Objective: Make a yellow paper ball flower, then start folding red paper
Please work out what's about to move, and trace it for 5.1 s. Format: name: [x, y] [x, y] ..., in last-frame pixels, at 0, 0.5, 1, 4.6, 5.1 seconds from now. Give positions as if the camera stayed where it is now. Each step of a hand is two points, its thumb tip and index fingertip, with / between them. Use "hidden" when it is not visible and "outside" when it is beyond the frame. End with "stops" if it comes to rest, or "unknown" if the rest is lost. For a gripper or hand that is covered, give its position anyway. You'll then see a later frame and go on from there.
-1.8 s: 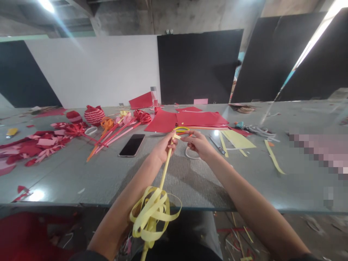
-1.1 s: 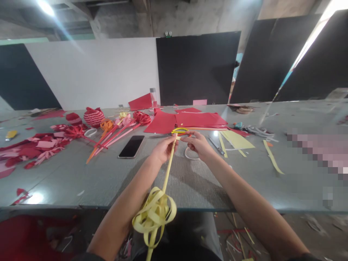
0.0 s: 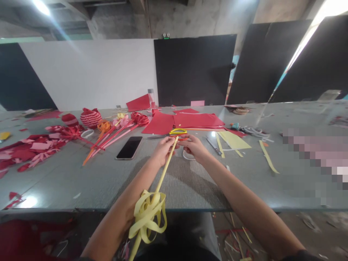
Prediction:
yellow paper ball flower on a stick: [150, 215] [153, 214] [151, 214] [175, 139] [174, 136]
right hand: [177, 142]/[181, 138] [177, 139]/[181, 137] [178, 141]/[180, 138] [187, 141]/[182, 140] [183, 140]/[182, 142]

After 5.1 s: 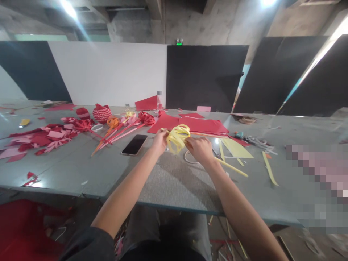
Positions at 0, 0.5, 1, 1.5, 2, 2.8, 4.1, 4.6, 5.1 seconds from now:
yellow paper ball flower on a stick: [178, 138] [180, 138] [167, 134] [164, 136] [160, 134] [162, 131] [172, 139] [171, 140] [169, 143]
white tape roll: [192, 157] [192, 157] [192, 157] [192, 157] [192, 157] [192, 157] [192, 157] [194, 155] [194, 132]
left hand: [164, 126]/[166, 127] [170, 132]/[172, 133] unknown
right hand: [187, 143]/[185, 144] [189, 141]/[187, 141] [195, 140]/[194, 139] [185, 148]/[184, 150] [186, 146]/[185, 153] [186, 145]/[188, 143] [189, 147]/[189, 145] [204, 161]/[200, 160] [192, 135]/[190, 139]

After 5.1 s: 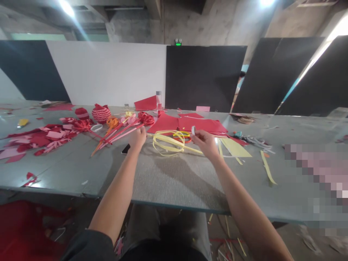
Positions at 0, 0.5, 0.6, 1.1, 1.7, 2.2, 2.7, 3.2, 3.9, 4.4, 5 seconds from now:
white tape roll: [194, 132] [184, 137] [184, 137] [190, 137] [185, 138] [185, 139] [195, 129] hidden hidden [205, 147] [205, 147]
short strip of white tape: hidden hidden hidden hidden hidden hidden [160, 127] [173, 136] [181, 142] [181, 144] [178, 142]
right hand: [191, 135]/[190, 139] [183, 141]/[180, 141] [182, 141]/[179, 142] [184, 141]/[183, 147] [184, 141]/[182, 143] [182, 140]/[183, 141] [195, 134]/[190, 132] [201, 144]/[203, 131] [187, 138]/[185, 136] [180, 150]/[178, 153] [182, 145]/[182, 146]

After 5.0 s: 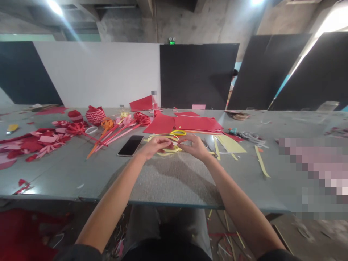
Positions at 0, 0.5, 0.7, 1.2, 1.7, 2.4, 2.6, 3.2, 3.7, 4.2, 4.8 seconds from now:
short strip of white tape: [174, 141] [176, 145] [176, 145] [174, 141] [175, 142] [175, 141] [174, 141] [175, 143] [177, 147] stops

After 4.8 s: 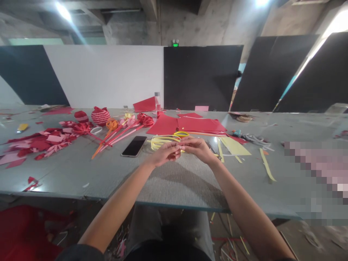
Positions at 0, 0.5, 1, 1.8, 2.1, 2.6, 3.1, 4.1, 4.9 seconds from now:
yellow paper ball flower on a stick: [165, 144] [165, 144] [165, 144] [165, 144] [165, 144] [165, 144] [165, 144] [169, 146] [142, 190]
short strip of white tape: [180, 147] [180, 147] [178, 138] [181, 142] [180, 143] [179, 142] [177, 141] hidden [201, 188]
left hand: [182, 147]/[178, 152] [181, 148]/[179, 153] [176, 138]/[177, 140] [178, 144]/[179, 144] [177, 145]/[178, 145] [176, 143]/[174, 144] [172, 142]/[171, 144] [148, 137]/[147, 136] [156, 153]/[156, 149]
right hand: [181, 148]/[179, 145] [181, 149]/[177, 147] [181, 141]/[180, 141] [182, 143]/[180, 144] [181, 145]/[180, 144] [178, 143]/[177, 144] [178, 143]/[177, 143] [191, 155]/[189, 156] [199, 187]/[199, 187]

